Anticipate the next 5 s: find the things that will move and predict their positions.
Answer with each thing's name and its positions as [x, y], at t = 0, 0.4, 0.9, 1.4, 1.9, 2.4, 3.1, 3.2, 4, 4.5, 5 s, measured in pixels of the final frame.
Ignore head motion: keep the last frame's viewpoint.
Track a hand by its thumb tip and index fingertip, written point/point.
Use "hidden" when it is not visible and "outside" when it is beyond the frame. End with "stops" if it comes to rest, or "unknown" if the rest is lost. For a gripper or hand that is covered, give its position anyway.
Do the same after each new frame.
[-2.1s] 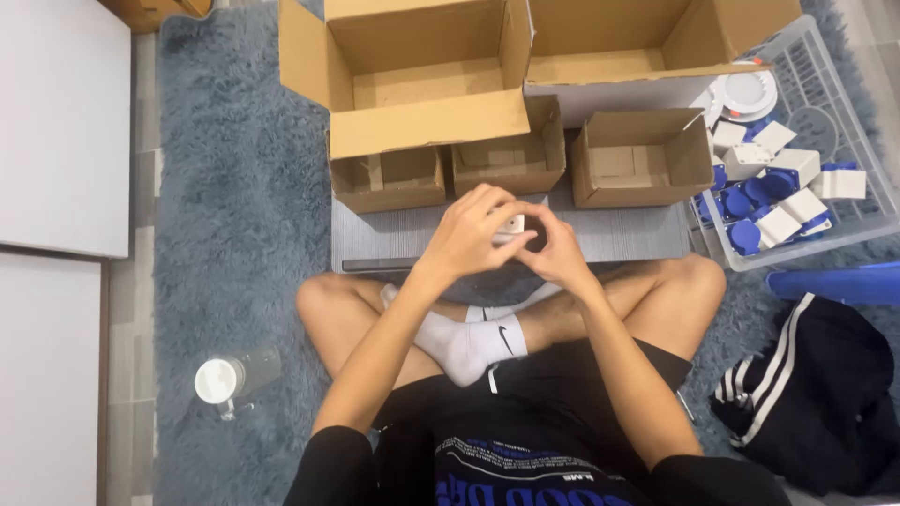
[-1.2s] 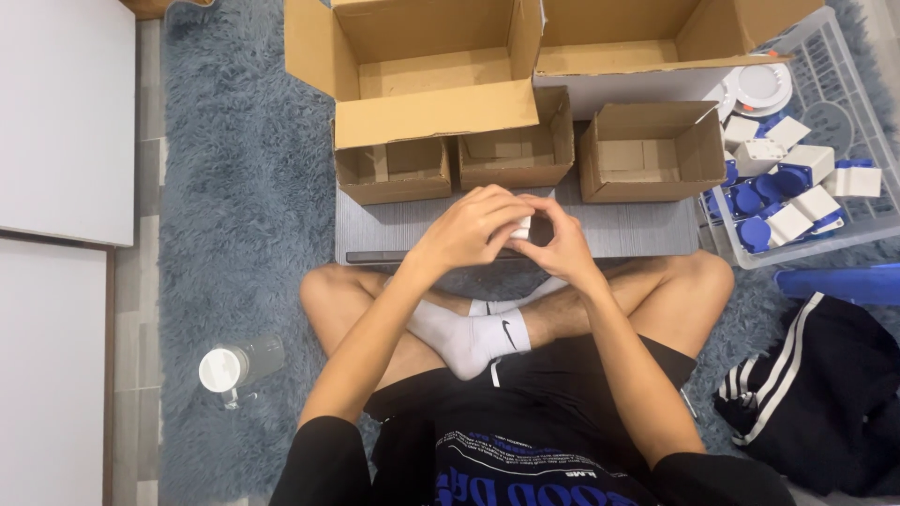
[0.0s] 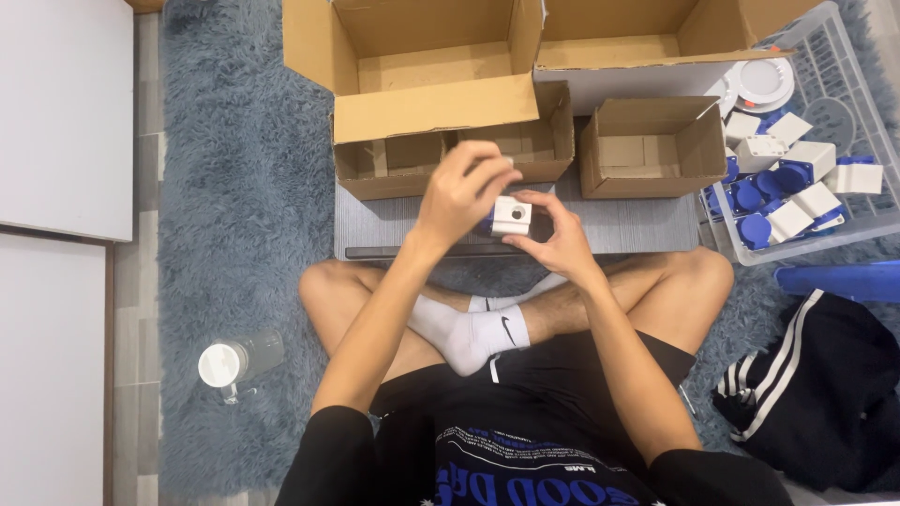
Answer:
orange-handled screwdriver: hidden hidden hidden hidden hidden hidden [625, 248] [620, 247] [612, 246] [610, 245] [606, 252]
left hand: [514, 170]/[510, 166] [520, 175]/[521, 170] [499, 232]/[527, 207] [511, 225]/[507, 193] [501, 233]/[503, 194] [522, 235]/[490, 210] [518, 233]/[514, 197] stops
right hand: [504, 239]/[520, 197] [507, 243]/[527, 195] [735, 336]/[731, 332] [682, 375]/[691, 355] [696, 346]/[708, 334] unknown

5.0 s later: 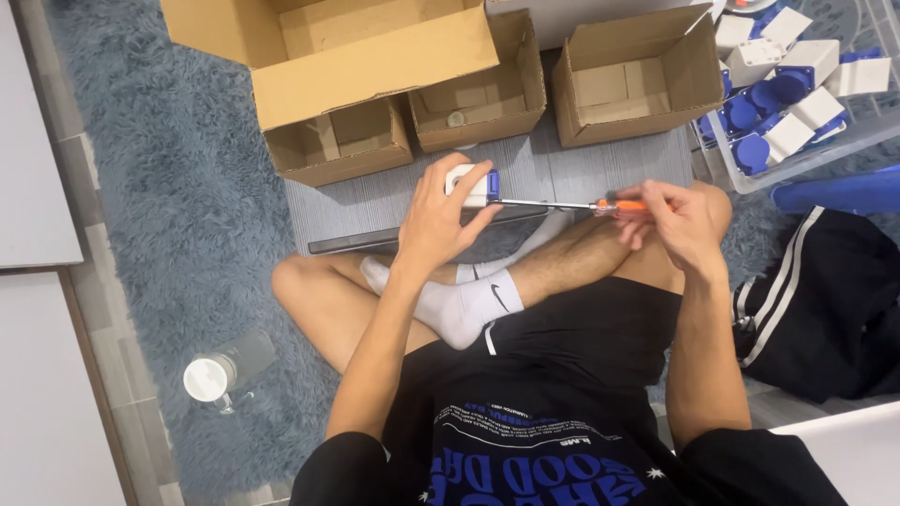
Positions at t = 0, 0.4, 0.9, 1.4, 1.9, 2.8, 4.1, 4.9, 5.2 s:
right hand: [644, 185]/[620, 191] [634, 207]/[641, 189] [634, 203]/[634, 194] [642, 192]/[627, 199] [633, 221]/[639, 204] [644, 195]/[626, 204] [638, 217]/[639, 198] [646, 195]/[629, 204] [636, 215]/[639, 203]

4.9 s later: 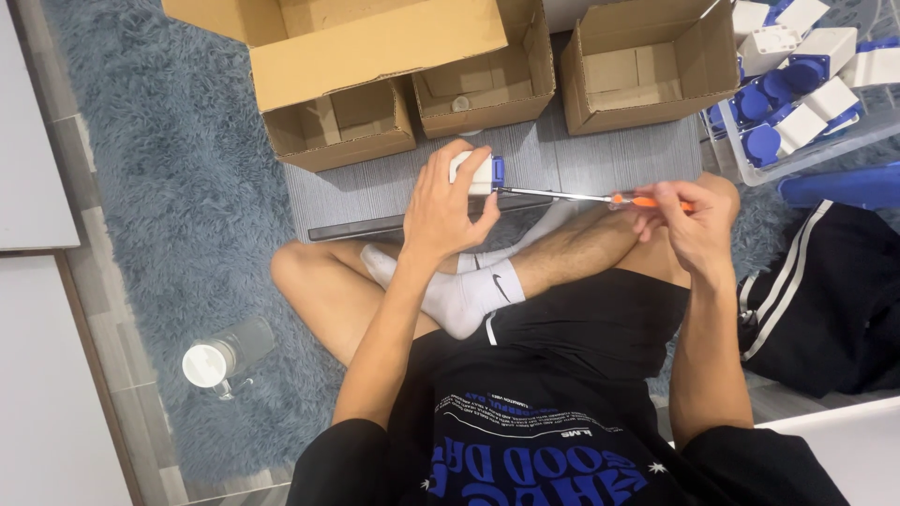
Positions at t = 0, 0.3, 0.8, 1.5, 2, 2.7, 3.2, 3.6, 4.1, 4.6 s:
orange-handled screwdriver: [606, 198] [608, 197] [607, 198] [620, 199] [638, 180] [625, 187] [618, 195] [609, 194] [607, 190] [604, 188]
small metal screw: hidden hidden [500, 190] [444, 163] [378, 132] hidden hidden hidden hidden hidden
left hand: [491, 194]/[486, 152] [490, 192]/[484, 152] [493, 191]/[484, 152] [489, 188]/[484, 182] [380, 125]/[367, 141] [509, 193]/[489, 157] [502, 195]/[490, 154] [498, 197]/[494, 155] [508, 198]/[497, 159] [508, 198]/[497, 159]
right hand: [655, 185]/[637, 194] [644, 206]/[648, 193] [645, 208]/[647, 194] [662, 216]/[667, 204] [682, 209]/[691, 191] [687, 198]/[686, 190] [679, 202]/[676, 194] [669, 196]/[666, 189] [663, 189]/[660, 184] [656, 180]/[644, 183]

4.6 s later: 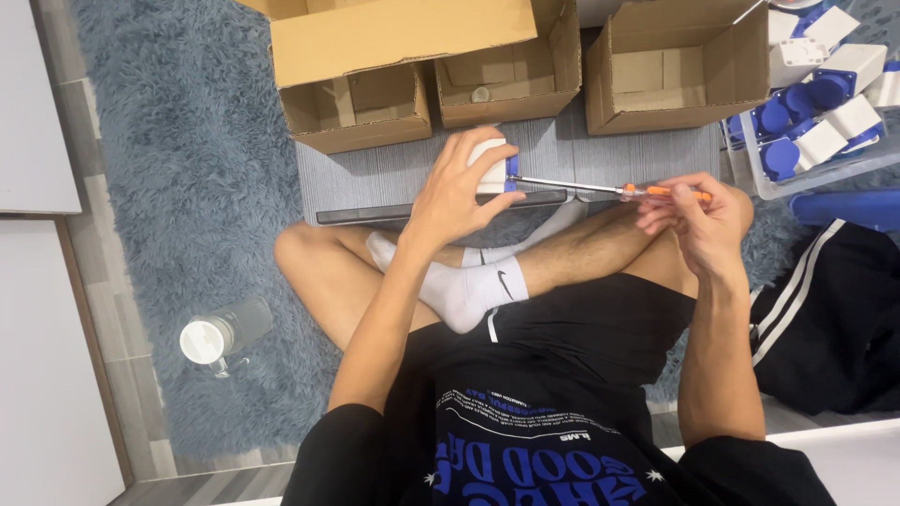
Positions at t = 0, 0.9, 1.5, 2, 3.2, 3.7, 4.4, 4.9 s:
white and blue socket box: [492, 166] [492, 168] [492, 168] [493, 167] [495, 165] [494, 165] [489, 153] [461, 156]
left hand: [522, 194]/[515, 153] [521, 194]/[514, 154] [522, 195]/[514, 153] [522, 194]/[513, 154] [506, 185]/[514, 153] [505, 186]/[512, 152] [500, 174]/[510, 142] [473, 185]/[483, 147]
right hand: [674, 186]/[660, 188] [661, 185]/[653, 191] [658, 203]/[659, 185] [659, 192]/[658, 183] [661, 201]/[672, 192] [669, 177]/[656, 191] [681, 166]/[663, 183] [641, 216]/[655, 197]

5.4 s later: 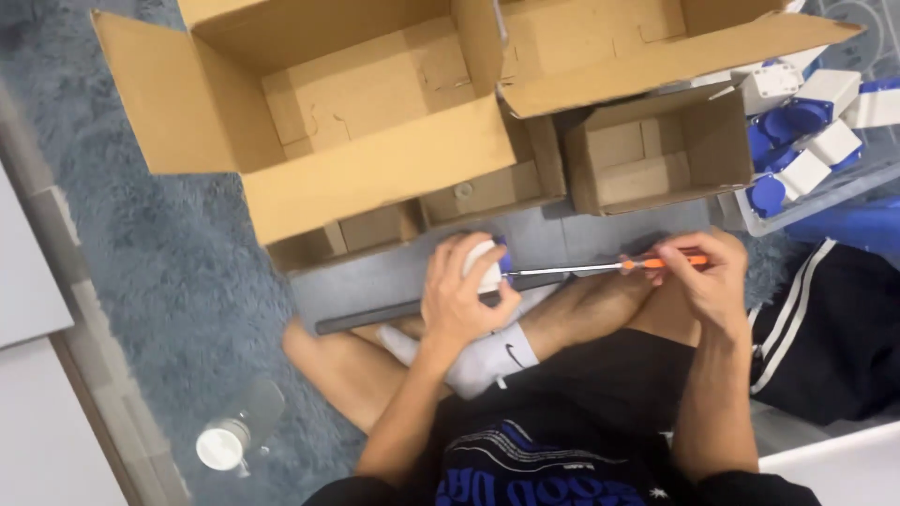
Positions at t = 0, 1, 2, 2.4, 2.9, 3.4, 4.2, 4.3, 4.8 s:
white and blue socket box: [487, 266] [495, 253] [498, 245] [492, 248] [491, 244] [492, 242] [496, 231] stops
orange-handled screwdriver: [615, 266] [610, 256] [614, 249] [618, 244] [636, 236] [630, 233] [624, 237] [622, 238] [616, 244]
small metal screw: hidden hidden hidden [516, 242] [397, 195] hidden hidden hidden hidden
left hand: [499, 279]/[503, 249] [509, 267]/[509, 240] [514, 251]/[512, 229] [509, 244]/[509, 238] [399, 199]/[389, 207] [511, 257]/[492, 217] [512, 253]/[506, 229] [514, 253]/[506, 232] [519, 253]/[515, 236]
right hand: [662, 249]/[661, 252] [645, 254]/[646, 240] [653, 242]/[644, 238] [671, 243]/[659, 238] [679, 254]/[682, 237] [692, 234]/[693, 225] [687, 234]/[688, 224] [684, 235]/[686, 225] [679, 238]/[680, 228]

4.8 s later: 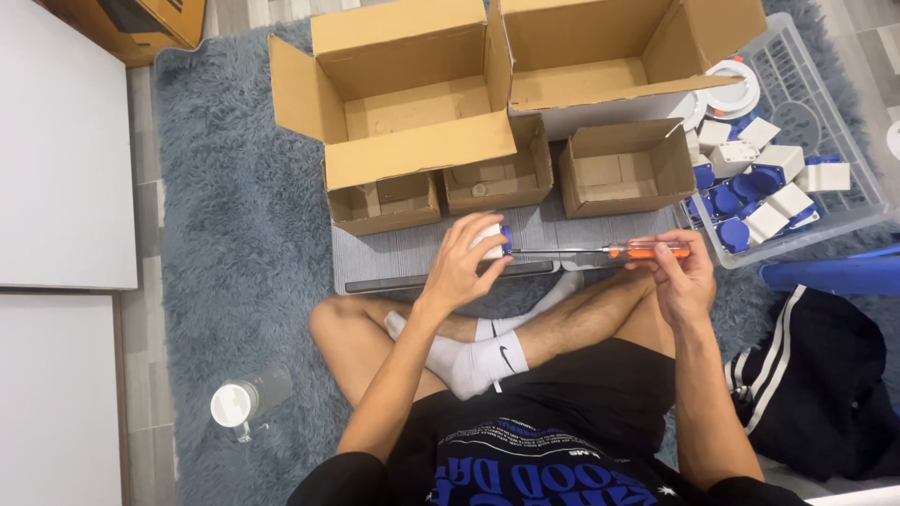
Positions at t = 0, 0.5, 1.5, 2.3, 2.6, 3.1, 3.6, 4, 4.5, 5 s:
right hand: [664, 246]/[665, 237] [655, 241]/[655, 235] [639, 241]/[624, 252] [631, 247]/[625, 255] [627, 259]/[630, 245] [633, 252]/[627, 251] [634, 246]/[622, 260] [625, 262]/[628, 244] stops

